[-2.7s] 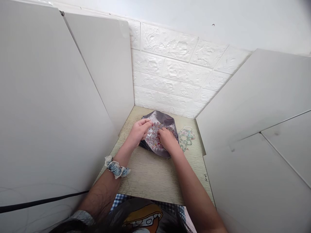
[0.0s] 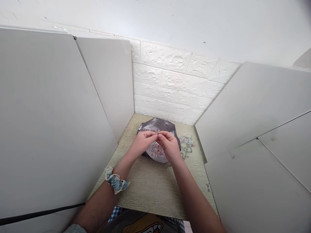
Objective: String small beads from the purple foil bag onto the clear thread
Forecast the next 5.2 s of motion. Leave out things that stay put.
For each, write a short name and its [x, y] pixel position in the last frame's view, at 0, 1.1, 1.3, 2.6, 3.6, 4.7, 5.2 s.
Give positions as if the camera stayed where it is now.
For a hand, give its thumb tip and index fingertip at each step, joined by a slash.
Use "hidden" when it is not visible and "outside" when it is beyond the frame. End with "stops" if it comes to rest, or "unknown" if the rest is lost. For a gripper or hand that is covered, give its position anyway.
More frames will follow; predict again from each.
clear beading thread: [157, 134] [161, 136] [158, 136] [156, 132] [156, 133] [148, 128] [150, 128]
left hand: [159, 136]/[161, 137] [162, 137]/[163, 142] [158, 134]/[159, 138] [155, 131]/[157, 134] [156, 133]/[158, 137] [147, 126]/[149, 129] [149, 127]/[151, 130]
right hand: [159, 136]/[159, 134] [164, 134]/[160, 137] [165, 139]/[162, 142] [166, 147]/[163, 149] [166, 147]/[162, 148] [166, 148]/[162, 149] [157, 142]/[163, 135]

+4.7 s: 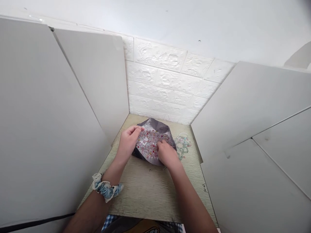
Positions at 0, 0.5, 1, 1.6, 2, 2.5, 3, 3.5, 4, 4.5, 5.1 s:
clear beading thread: [142, 129] [144, 129] [145, 129] [146, 130] [146, 130] [147, 131] [147, 131] [148, 132] [149, 133] [151, 135] [153, 137]
left hand: [141, 127]/[144, 130] [144, 128]/[146, 131] [144, 129]/[146, 131] [146, 129]/[148, 132] [146, 129]/[148, 133] [146, 130]/[148, 133] [147, 130]/[149, 134] [148, 131]/[150, 134] [149, 133]/[151, 137] [152, 137]/[153, 132] [154, 138]/[154, 140]
right hand: [162, 149]/[158, 150] [153, 143]/[159, 135] [146, 148]/[141, 141] [156, 149]/[160, 140] [153, 153]/[155, 144] [163, 147]/[157, 140] [160, 145]/[154, 145] [156, 146]/[155, 150] [156, 141]/[155, 144] [158, 135]/[158, 136] [155, 137]/[156, 135]

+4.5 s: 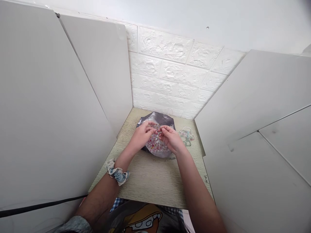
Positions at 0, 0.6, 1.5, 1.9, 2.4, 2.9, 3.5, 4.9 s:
clear beading thread: [155, 129] [157, 131] [157, 130] [157, 130] [157, 130] [156, 130] [156, 129] [161, 136]
left hand: [156, 130]/[156, 125] [158, 131]/[158, 133] [158, 131]/[158, 134] [158, 131]/[157, 134] [157, 131]/[156, 135] [158, 131]/[158, 134] [158, 130]/[157, 135] [160, 135]/[159, 142]
right hand: [162, 128]/[161, 129] [159, 130]/[159, 128] [159, 130]/[159, 129] [159, 130]/[160, 129] [159, 130]/[160, 129] [158, 131]/[158, 130] [158, 131]/[156, 131] [189, 123]/[190, 124]

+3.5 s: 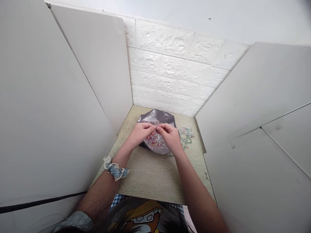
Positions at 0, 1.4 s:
clear beading thread: [155, 127] [161, 133]
left hand: [158, 127]/[157, 132] [159, 132]/[159, 139]
right hand: [158, 128]/[156, 129] [190, 120]/[190, 121]

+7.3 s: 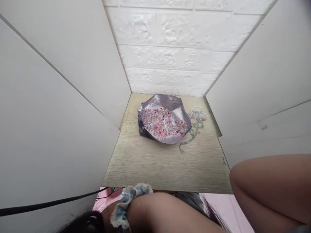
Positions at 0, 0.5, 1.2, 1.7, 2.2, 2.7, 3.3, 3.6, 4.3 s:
clear beading thread: hidden hidden [171, 125] [172, 128] [173, 126] [172, 123] [152, 121] [142, 110] [150, 95]

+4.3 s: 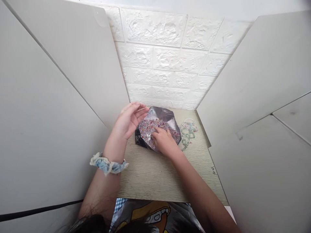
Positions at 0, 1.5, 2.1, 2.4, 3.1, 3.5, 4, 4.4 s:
clear beading thread: [145, 107] [149, 122] [154, 127] stops
left hand: [140, 105]/[140, 106] [150, 122]/[150, 124] [156, 128]/[155, 132] [156, 128]/[153, 132] stops
right hand: [155, 138]/[151, 139] [153, 135]/[151, 136] [158, 125]/[156, 126] [157, 126]/[156, 126] stops

